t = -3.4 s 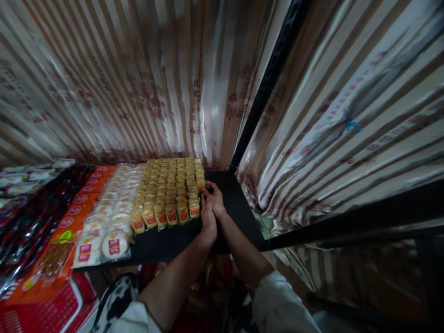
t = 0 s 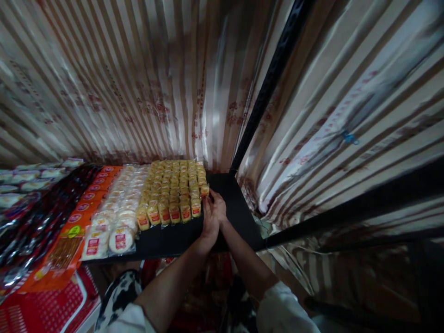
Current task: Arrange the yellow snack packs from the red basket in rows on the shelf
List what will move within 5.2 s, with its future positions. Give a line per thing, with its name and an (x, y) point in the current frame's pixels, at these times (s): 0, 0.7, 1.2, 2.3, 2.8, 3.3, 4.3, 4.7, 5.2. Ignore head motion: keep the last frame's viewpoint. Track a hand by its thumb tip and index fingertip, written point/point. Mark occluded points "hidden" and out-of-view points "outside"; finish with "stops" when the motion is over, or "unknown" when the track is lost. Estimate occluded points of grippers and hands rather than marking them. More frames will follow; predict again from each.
yellow snack pack with red label: hidden hidden hidden hidden hidden hidden (214, 207) (205, 199) (204, 199)
right hand: (207, 198)/(206, 191) (199, 209)/(198, 197) (208, 195)/(209, 189) (189, 282)/(185, 281) (188, 274)/(186, 265) (188, 282)/(185, 279) (215, 211)/(218, 200) (207, 202)/(208, 193) (205, 200)/(207, 192)

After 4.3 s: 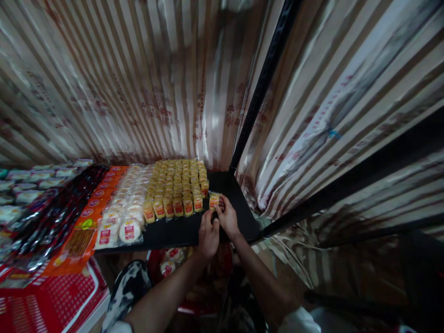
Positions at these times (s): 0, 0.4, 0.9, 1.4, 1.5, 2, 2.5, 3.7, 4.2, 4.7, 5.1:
yellow snack pack with red label: (214, 201) (206, 195) stops
yellow snack pack with red label: hidden hidden hidden hidden hidden hidden hidden hidden (180, 266) (198, 255) (210, 224)
left hand: (214, 219)/(212, 210) (211, 213)/(208, 206) (211, 209)/(208, 201) (211, 205)/(208, 199) (211, 204)/(207, 197) (212, 220)/(215, 213) (180, 277)/(185, 271) (195, 282)/(199, 271) (178, 267)/(184, 256) unknown
right hand: (216, 204)/(218, 195) (208, 197)/(209, 189) (206, 195)/(208, 188) (207, 195)/(206, 191) (207, 195)/(206, 191) (215, 206)/(215, 201) (194, 270)/(189, 266) (193, 285)/(184, 284) (190, 278)/(188, 265) (200, 267)/(197, 253) (212, 229)/(212, 220)

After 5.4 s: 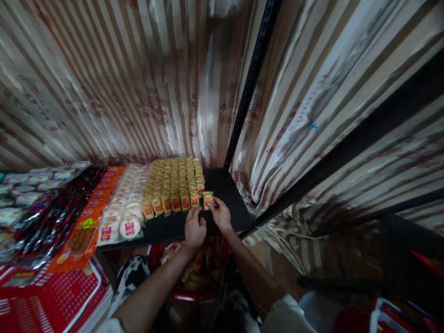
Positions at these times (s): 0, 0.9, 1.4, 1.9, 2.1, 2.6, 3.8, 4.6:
left hand: (201, 219)/(203, 208) (198, 219)/(201, 204) (204, 217)/(208, 205) (207, 214)/(205, 203) stops
right hand: (209, 204)/(210, 199) (204, 198)/(205, 195) (207, 197)/(206, 195) (211, 183)/(204, 183) (210, 181)/(202, 183) (213, 172)/(203, 173) (210, 165)/(200, 166) (215, 165)/(206, 166)

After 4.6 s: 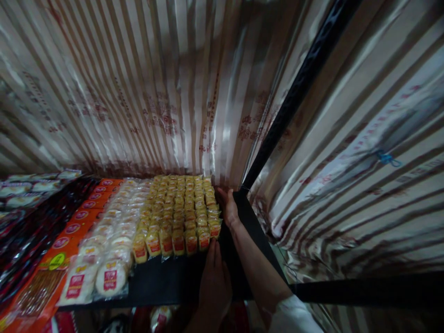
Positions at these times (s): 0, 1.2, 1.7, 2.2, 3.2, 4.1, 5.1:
white round rice cracker pack: hidden hidden hidden hidden (134, 297) (131, 267) (135, 261)
right hand: (230, 189)/(217, 189) outside unknown

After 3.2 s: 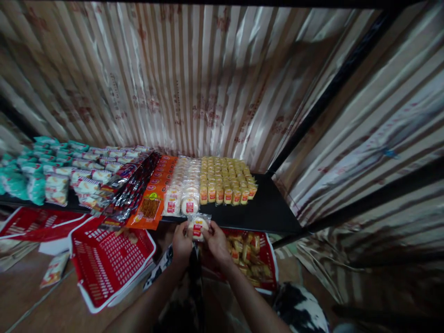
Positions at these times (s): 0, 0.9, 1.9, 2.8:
white round rice cracker pack: (198, 228) (189, 211) (191, 207) (189, 207)
left hand: (190, 229)/(189, 223) (180, 217)/(174, 207) (172, 214)/(172, 210) (173, 210)/(171, 199)
right hand: (201, 229)/(201, 225) (196, 213)/(200, 206) (190, 213)/(192, 206) (191, 214)/(191, 209)

